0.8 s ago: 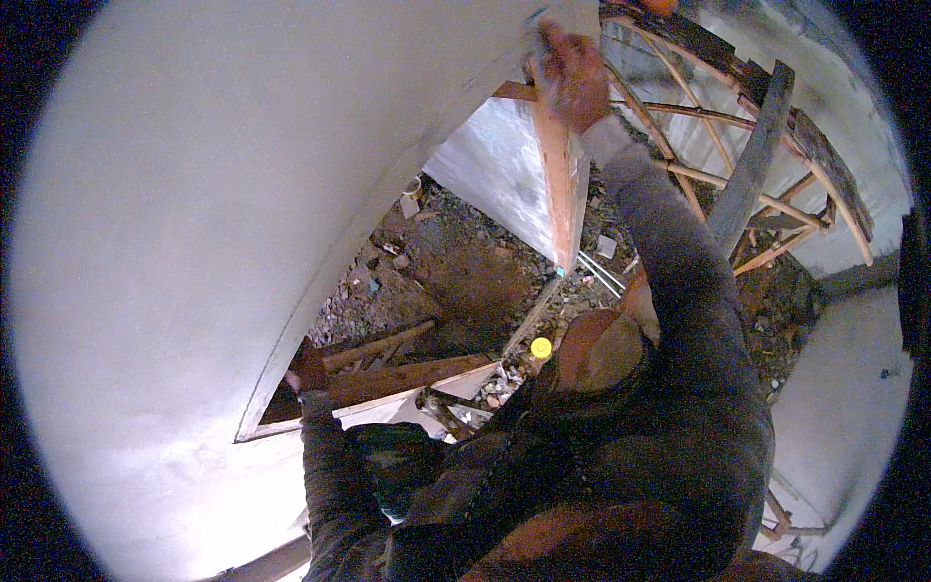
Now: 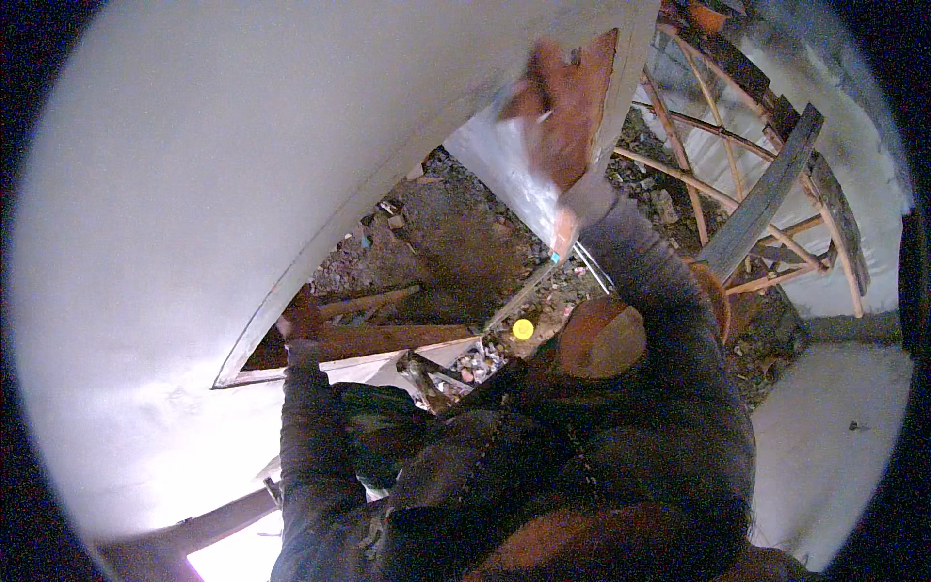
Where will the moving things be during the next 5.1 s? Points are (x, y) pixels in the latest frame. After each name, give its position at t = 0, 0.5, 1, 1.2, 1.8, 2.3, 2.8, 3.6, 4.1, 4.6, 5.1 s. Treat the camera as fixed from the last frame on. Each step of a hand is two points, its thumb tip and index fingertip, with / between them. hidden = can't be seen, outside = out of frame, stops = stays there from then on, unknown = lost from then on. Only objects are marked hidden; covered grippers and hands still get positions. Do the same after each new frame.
small blue-edged plastering float: (527, 84) (546, 74) (526, 82) (372, 206) (400, 197) (398, 183) (401, 145) (521, 139) (431, 219) (355, 307) (387, 200)
left hand: (307, 295)/(295, 278) (306, 287)/(296, 267) (314, 276)/(302, 256) (315, 272)/(302, 253) (322, 270)/(310, 251) stops
right hand: (525, 82)/(538, 40) (543, 77)/(561, 38) (516, 95)/(532, 59) (385, 229)/(372, 188) (421, 216)/(396, 184) (405, 199)/(387, 166) (422, 162)/(412, 123) (534, 134)/(515, 108) (431, 206)/(419, 197) (352, 295)/(339, 263) (403, 216)/(380, 172)

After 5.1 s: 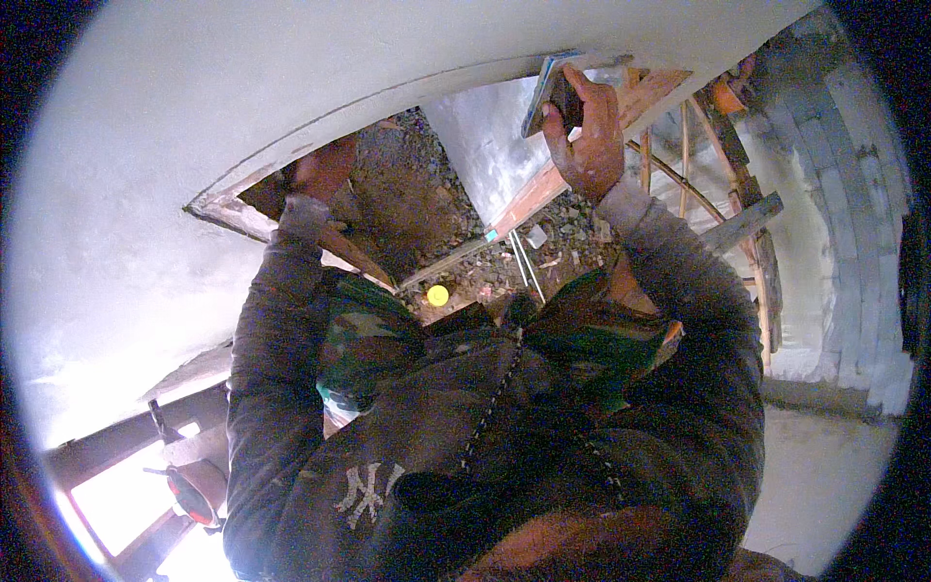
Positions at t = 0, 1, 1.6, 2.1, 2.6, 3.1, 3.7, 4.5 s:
small blue-edged plastering float: (553, 93) (605, 62) (561, 52) (592, 54) (665, 55) (703, 85) (636, 81) (689, 81)
left hand: (345, 140)/(343, 117) (353, 142)/(354, 117) (360, 142)/(362, 114) (342, 145)/(345, 119) (315, 156)/(314, 134) (298, 152)/(300, 132) (285, 164)/(279, 150) (275, 172)/(269, 153)
right hand: (551, 113)/(572, 70) (597, 79)/(627, 51) (576, 77)/(583, 58) (591, 83)/(597, 69) (673, 71)/(683, 56) (725, 82)/(738, 83) (641, 80)/(657, 69) (694, 79)/(709, 78)

